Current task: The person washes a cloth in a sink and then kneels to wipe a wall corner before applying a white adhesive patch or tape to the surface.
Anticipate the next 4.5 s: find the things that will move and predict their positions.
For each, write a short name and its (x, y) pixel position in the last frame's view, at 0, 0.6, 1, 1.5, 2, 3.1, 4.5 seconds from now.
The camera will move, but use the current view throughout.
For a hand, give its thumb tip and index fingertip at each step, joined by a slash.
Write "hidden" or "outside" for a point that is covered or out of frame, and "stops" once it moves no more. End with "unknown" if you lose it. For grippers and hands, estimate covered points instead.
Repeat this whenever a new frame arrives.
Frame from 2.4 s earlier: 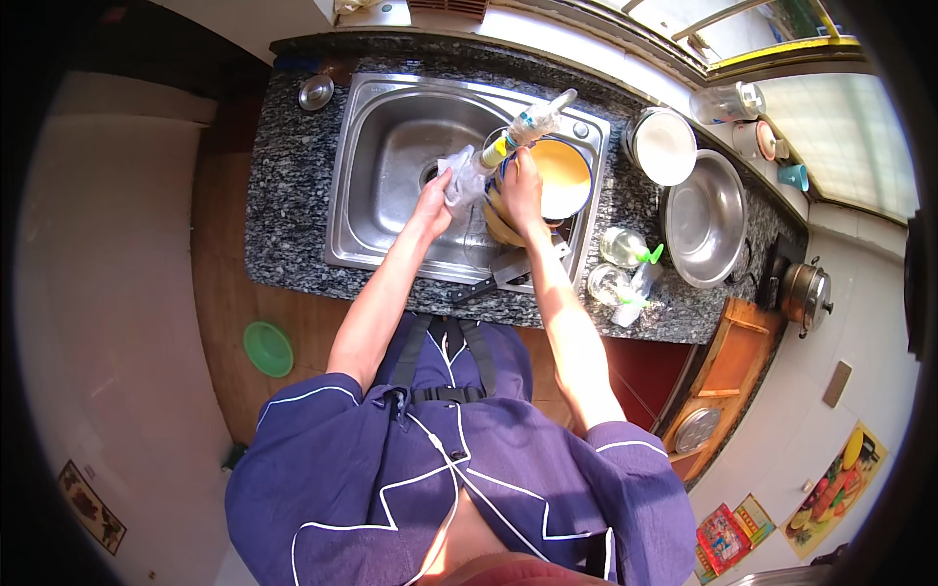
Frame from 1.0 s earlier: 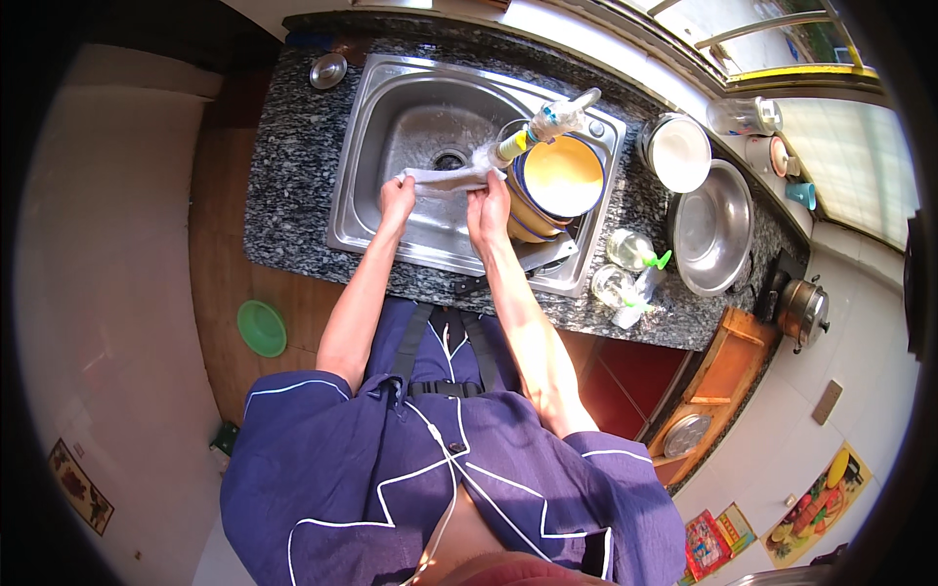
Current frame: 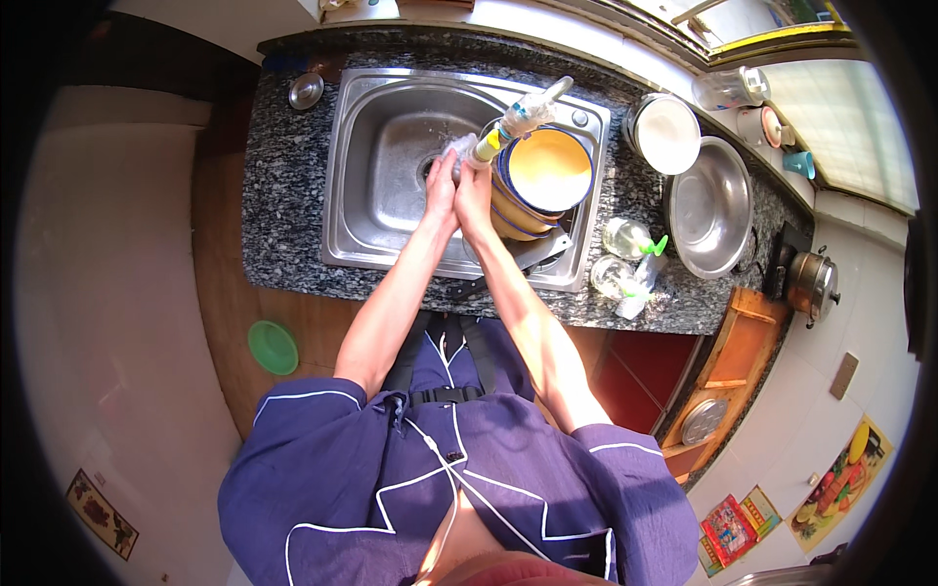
white cleaning cloth: (460, 152) (456, 170) (458, 150) (460, 155) (470, 146) hidden (447, 188)
left hand: (448, 149)/(459, 146) (448, 163)/(456, 160) (458, 149)/(468, 142) (446, 135)/(461, 134) (463, 147)/(470, 139) (458, 147)/(469, 139) (438, 170)/(447, 177)
right hand: (465, 163)/(457, 157) (458, 164)/(464, 156) (462, 171)/(459, 161) (473, 156)/(467, 149) (465, 153)/(464, 141) (466, 156)/(466, 146) (447, 204)/(454, 190)

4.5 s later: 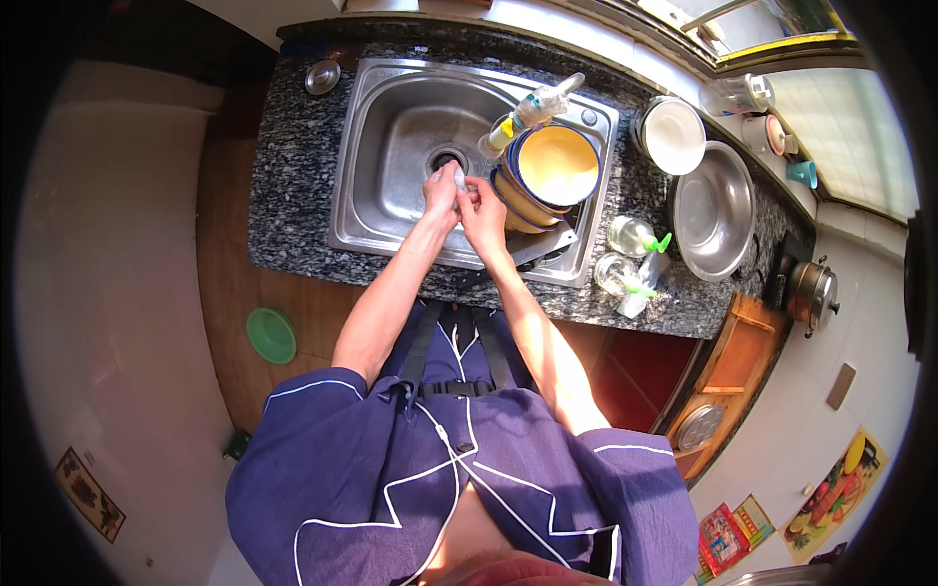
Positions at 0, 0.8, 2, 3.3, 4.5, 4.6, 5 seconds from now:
white cleaning cloth: (460, 179) (398, 262) (320, 442) (340, 470) (321, 495) (316, 494) (288, 488)
left hand: (452, 160)/(460, 168) (395, 262)/(381, 242) (326, 455)/(336, 455) (355, 463)/(355, 467) (329, 491)/(332, 493) (326, 490)/(330, 491) (295, 493)/(290, 491)
right hand: (460, 193)/(467, 180) (407, 257)/(410, 250) (310, 429)/(308, 421) (324, 473)/(321, 474) (306, 497)/(304, 496) (303, 498)/(300, 496) (276, 490)/(274, 489)

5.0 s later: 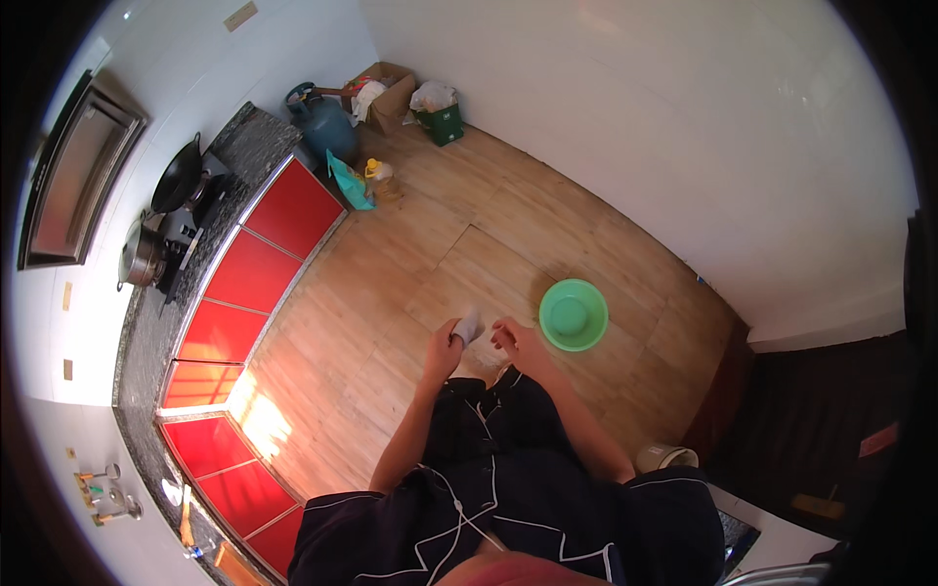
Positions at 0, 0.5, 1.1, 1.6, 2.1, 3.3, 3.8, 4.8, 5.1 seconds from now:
white cleaning cloth: (469, 328) (483, 274) (440, 191) (418, 126) (401, 107) (367, 56) (310, 72) (268, 110) (295, 91)
left hand: (456, 335)/(461, 324) (468, 277)/(480, 268) (429, 195)/(436, 194) (407, 120)/(410, 128) (394, 96)/(398, 103) (357, 59)/(356, 62) (304, 76)/(306, 79) (265, 113)/(266, 111) (289, 98)/(291, 96)
right hand: (497, 337)/(496, 327) (500, 270)/(502, 262) (456, 180)/(460, 182) (433, 125)/(438, 118) (406, 104)/(406, 101) (377, 55)/(372, 58) (317, 67)/(315, 70) (271, 102)/(268, 105) (299, 86)/(297, 88)

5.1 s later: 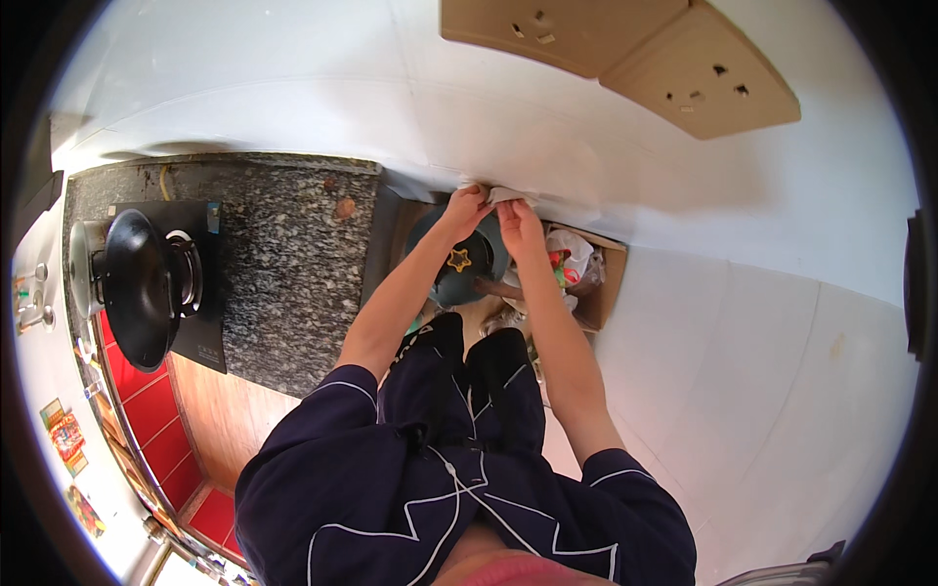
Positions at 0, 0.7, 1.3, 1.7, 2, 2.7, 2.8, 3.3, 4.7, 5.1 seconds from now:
white cleaning cloth: (503, 195) (491, 180) (511, 199) (546, 260) (560, 273) (541, 227) (544, 220) (579, 221) (669, 250) (690, 255)
left hand: (482, 191)/(492, 185) (486, 183)/(478, 180) (501, 211)/(495, 201) (541, 265)/(546, 252) (528, 280)/(522, 278) (537, 222)/(530, 226) (534, 215)/(528, 220) (567, 213)/(573, 211) (667, 243)/(669, 243) (683, 250)/(685, 250)
right hand: (516, 200)/(513, 189) (509, 188)/(511, 189) (522, 200)/(521, 202) (554, 278)/(559, 260) (577, 282)/(578, 269) (546, 229)/(534, 234) (542, 221)/(535, 227) (587, 226)/(580, 226) (678, 250)/(665, 253) (695, 258)/(684, 256)

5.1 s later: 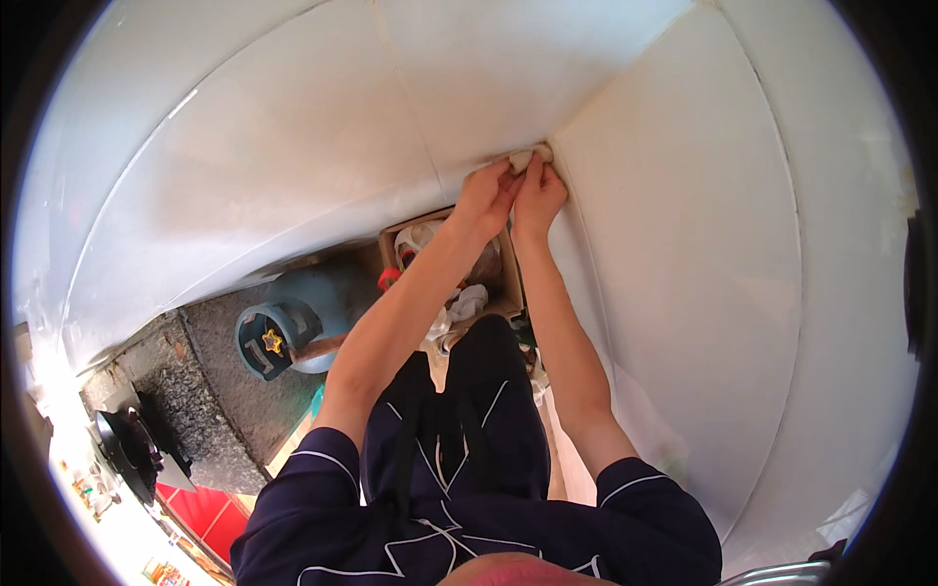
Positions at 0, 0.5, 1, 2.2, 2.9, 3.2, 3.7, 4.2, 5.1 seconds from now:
white cleaning cloth: (525, 158) (511, 201) (522, 195) (558, 248) (541, 277) (585, 324) (548, 310) (596, 369) (602, 424)
left hand: (503, 161)/(513, 157) (492, 189)/(501, 196) (519, 191)/(522, 198) (551, 239)/(543, 246) (539, 270)/(532, 272) (577, 311)/(562, 307) (550, 308)/(533, 307) (591, 367)/(566, 359) (600, 426)/(582, 414)
right hand: (533, 157)/(518, 166) (515, 211)/(512, 216) (519, 198)/(518, 199) (557, 261)/(549, 256) (542, 284)/(537, 280) (581, 331)/(573, 323) (554, 325)/(547, 320) (594, 382)/(585, 372) (599, 432)/(592, 425)

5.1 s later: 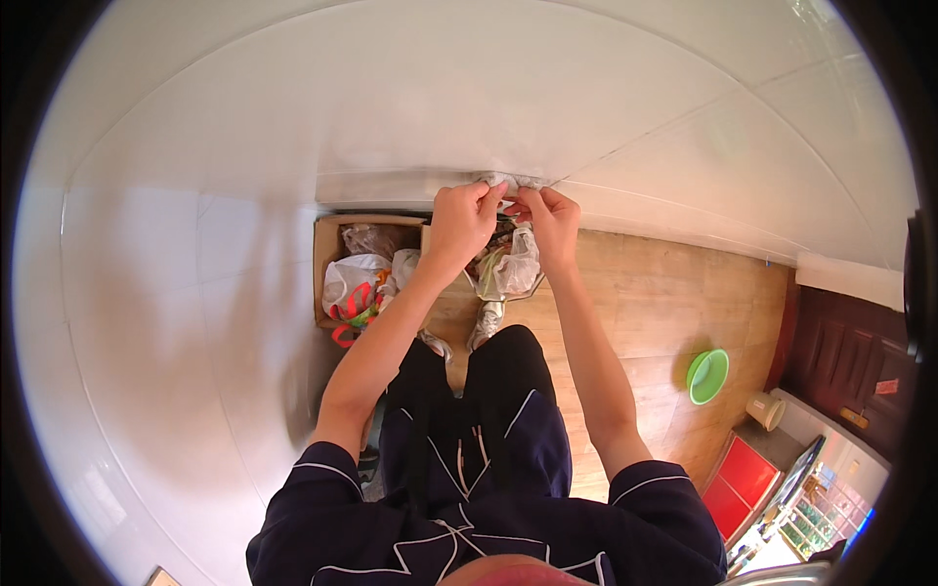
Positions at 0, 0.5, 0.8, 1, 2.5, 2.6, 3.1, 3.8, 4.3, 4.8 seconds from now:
white cleaning cloth: (509, 185) (509, 205) (544, 194) (541, 194) (604, 197) (602, 198) (583, 213) (646, 212) (658, 213) (647, 221)
left hand: (502, 188)/(485, 205) (508, 205)/(491, 219) (541, 195)/(523, 210) (536, 198)/(520, 213) (599, 196)/(593, 212) (596, 200)/(589, 215) (582, 210)/(569, 225) (642, 210)/(629, 226) (650, 213)/(633, 227) (642, 219)/(626, 231)
right hand: (522, 191)/(512, 197) (521, 207)/(515, 211) (559, 199)/(553, 209) (555, 200)/(548, 208) (614, 203)/(611, 214) (610, 205)/(608, 216) (594, 216)/(589, 220) (658, 217)/(650, 223) (672, 219)/(662, 224) (654, 222)/(648, 227)

